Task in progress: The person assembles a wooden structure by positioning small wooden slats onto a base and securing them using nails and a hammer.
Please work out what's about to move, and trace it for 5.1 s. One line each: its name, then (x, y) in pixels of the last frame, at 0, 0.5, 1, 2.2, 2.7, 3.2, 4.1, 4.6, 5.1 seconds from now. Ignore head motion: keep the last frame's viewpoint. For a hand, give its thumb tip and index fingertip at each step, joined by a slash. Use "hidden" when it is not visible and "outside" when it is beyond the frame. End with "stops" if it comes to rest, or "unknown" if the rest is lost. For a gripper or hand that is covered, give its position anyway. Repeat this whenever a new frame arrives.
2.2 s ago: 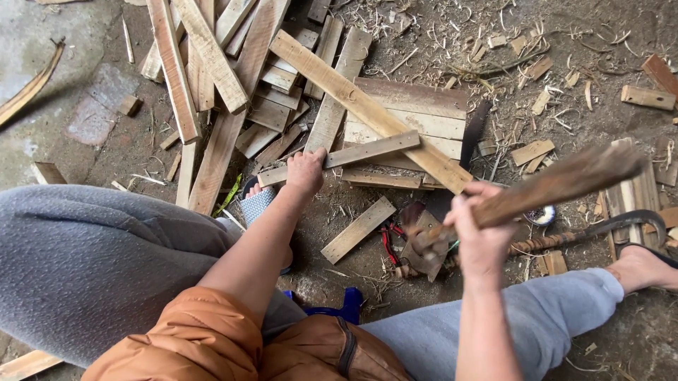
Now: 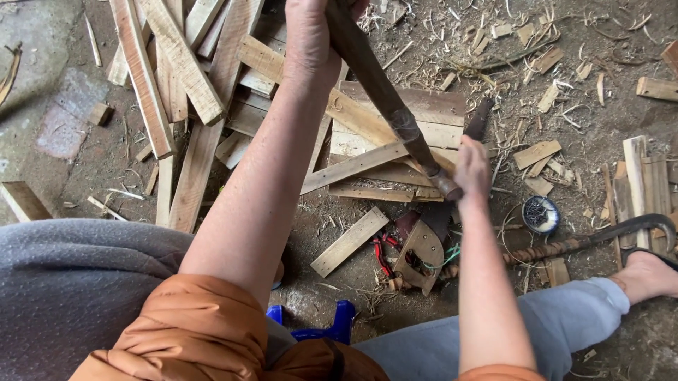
claw hammer with long wooden handle: hidden hidden (395, 100) hidden hidden (363, 98) (323, 58) (366, 103) (312, 110)
short wide wooden slat: (350, 241) (350, 241) (350, 241) (338, 254) (336, 247) (464, 219) (409, 203) stops
long light wooden plank: (350, 112) (350, 112) (350, 112) (350, 112) (350, 112) (350, 112) (350, 112) (350, 112) (296, 114)
right hand: (460, 150)/(460, 140) (446, 160)/(456, 143) (451, 160)/(455, 143) (356, 251)/(348, 233) (350, 265)/(360, 248) (439, 251)/(468, 237) (305, 69)/outside unknown

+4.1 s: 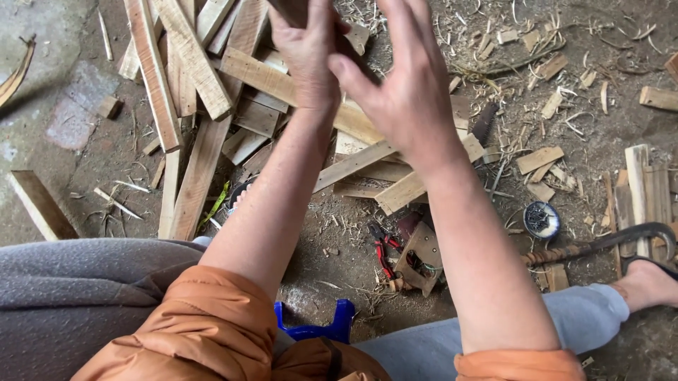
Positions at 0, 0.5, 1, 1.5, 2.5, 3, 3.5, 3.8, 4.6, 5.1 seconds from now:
claw hammer with long wooden handle: (344, 51) (385, 96) (340, 95) (325, 139) (558, 221) (492, 287) (472, 335) (449, 333) (425, 290) (420, 288)
long light wooden plank: (344, 114) (344, 114) (317, 108) (330, 137) (312, 144) (339, 181) stops
narrow grey slat with small attached crosspiece: (331, 175) (331, 175) (331, 175) (331, 175) (331, 175) (334, 199) (339, 176) (330, 181) (352, 175) (356, 150)
left hand: outside (391, 54)/(368, 31) (371, 78)/(379, 71) (368, 104)/(368, 92) (330, 106)/(331, 96) (362, 168)/(357, 130) (341, 185)/(342, 178) (347, 158)/(349, 163) (371, 162)/(372, 165) (363, 160)/(366, 156)

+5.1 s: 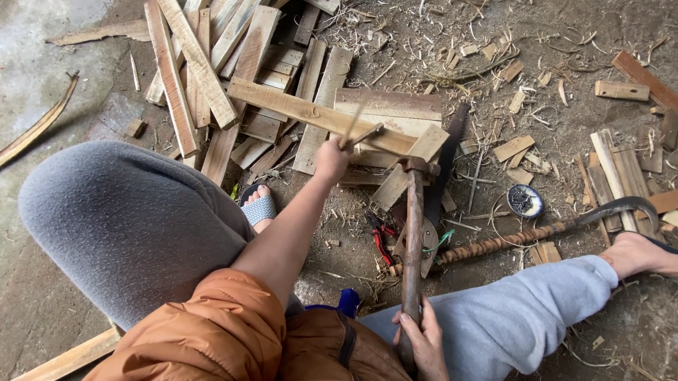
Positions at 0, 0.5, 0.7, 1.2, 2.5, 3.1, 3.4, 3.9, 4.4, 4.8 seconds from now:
claw hammer with long wooden handle: (413, 259) (411, 259) (411, 258) (411, 259) (415, 249) (418, 254) (418, 258) (432, 262) (441, 269) (435, 266)
long light wooden plank: (326, 119) (326, 119) (326, 119) (326, 119) (326, 119) (326, 127) (326, 138) (341, 137) (341, 129) (347, 128)
narrow grey slat with small attached crosspiece: (345, 143) (370, 152) (354, 164) (351, 156) outside (186, 66) stops
left hand: (351, 150)/(355, 147) (374, 167)/(375, 170) (371, 150)/(374, 154) (365, 130)/(369, 134) (223, 30)/outside (310, 139)/(331, 110) (314, 143)/(322, 113) (335, 156)/(319, 132) (338, 148)/(319, 133) (340, 149)/(324, 131)
right hand: (403, 314)/(410, 291) (399, 312)/(404, 293) (398, 313)/(403, 292) (396, 307)/(398, 302) (400, 306)/(405, 286) (402, 296)/(402, 278) (405, 278)/(406, 261) (416, 277)/(422, 259) stops

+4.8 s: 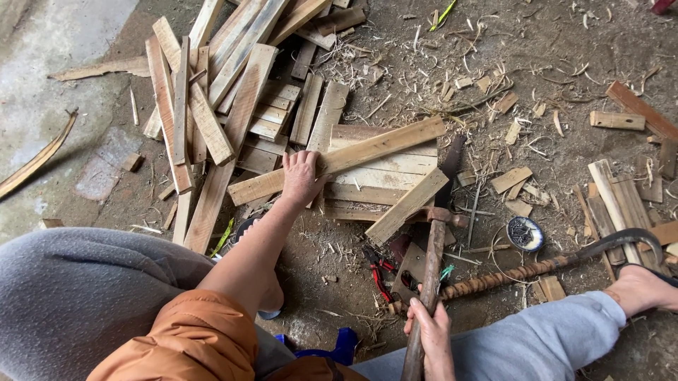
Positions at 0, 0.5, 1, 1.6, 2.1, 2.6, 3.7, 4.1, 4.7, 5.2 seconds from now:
claw hammer with long wooden handle: (429, 291) (428, 286) (420, 285) (417, 287) (417, 289) (422, 284) (422, 288) (423, 286) (481, 268) (503, 236)
long light wooden plank: (338, 160) (341, 163) (349, 162) (351, 163) (347, 168) (342, 173) (368, 164) (348, 166) stops
left hand: (334, 175)/(319, 157) (339, 178)/(327, 145) (339, 176)/(332, 161) (333, 176)/(335, 164) (339, 169)/(337, 166) (337, 168)/(333, 169) (355, 170)/(344, 185) (348, 169)/(345, 152) (348, 176)/(367, 163) (354, 180)/(356, 152)
right hand: (414, 301)/(419, 288) (413, 297)/(419, 283) (405, 296)/(407, 288) (405, 293)/(407, 280) (407, 287)/(406, 270) (411, 287)/(410, 277) (416, 287)/(412, 277) (425, 284)/(436, 260) (494, 272)/(477, 246) (487, 222)/(491, 217)

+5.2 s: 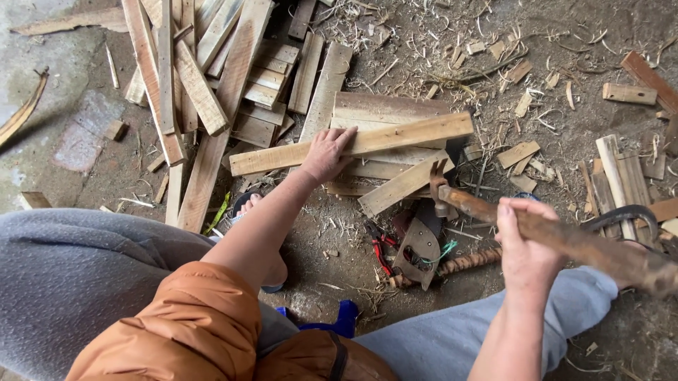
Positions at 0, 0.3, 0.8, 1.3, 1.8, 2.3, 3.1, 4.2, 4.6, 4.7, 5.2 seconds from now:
claw hammer with long wooden handle: (519, 222) (522, 178) (463, 117) (449, 104) (442, 108) (451, 119) (456, 103) (461, 97) (475, 127) (474, 132) (466, 129)
left hand: (354, 156)/(356, 126) (354, 159)/(363, 131) (357, 158)/(364, 130) (357, 163)/(364, 130) (358, 164)/(364, 131) (357, 165)/(364, 130) (356, 166)/(357, 118) (360, 167)/(363, 137) stops
right hand: (503, 207)/(507, 201) (509, 154)/(517, 154) (467, 82)/(486, 77) (432, 85)/(452, 63) (425, 99)/(446, 74) (459, 78)/(468, 90) (529, 36)/(532, 50) (488, 49)/(496, 58) (502, 94)/(513, 100) (506, 100)/(517, 107) (498, 93)/(507, 107)

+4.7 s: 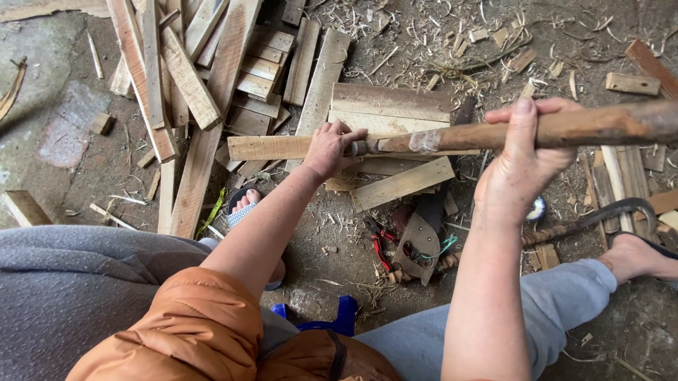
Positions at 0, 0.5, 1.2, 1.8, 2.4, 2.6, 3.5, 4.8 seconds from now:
claw hammer with long wooden handle: (487, 135) (479, 133) (501, 125) (499, 124) (496, 119) (495, 119) (498, 120) (489, 133)
short wide wooden slat: (403, 184) (403, 184) (403, 184) (403, 184) (398, 199) (361, 228) (331, 231) (383, 183)
long light wooden plank: (354, 146) (354, 146) (374, 163) stops
left hand: (359, 163)/(367, 132) (362, 164)/(369, 130) (508, 147)/(538, 114) (497, 151)/(516, 137) (493, 146)/(504, 135) (487, 144)/(500, 131) (493, 143)/(503, 132) (500, 156)/(497, 145)
right hand: (524, 102)/(536, 110) (516, 95)/(526, 110) (483, 160)/(498, 155) (370, 210)/(360, 214) (363, 216)/(358, 218) (348, 257)/(353, 271) (332, 246)/(333, 250) (608, 161)/(611, 142)

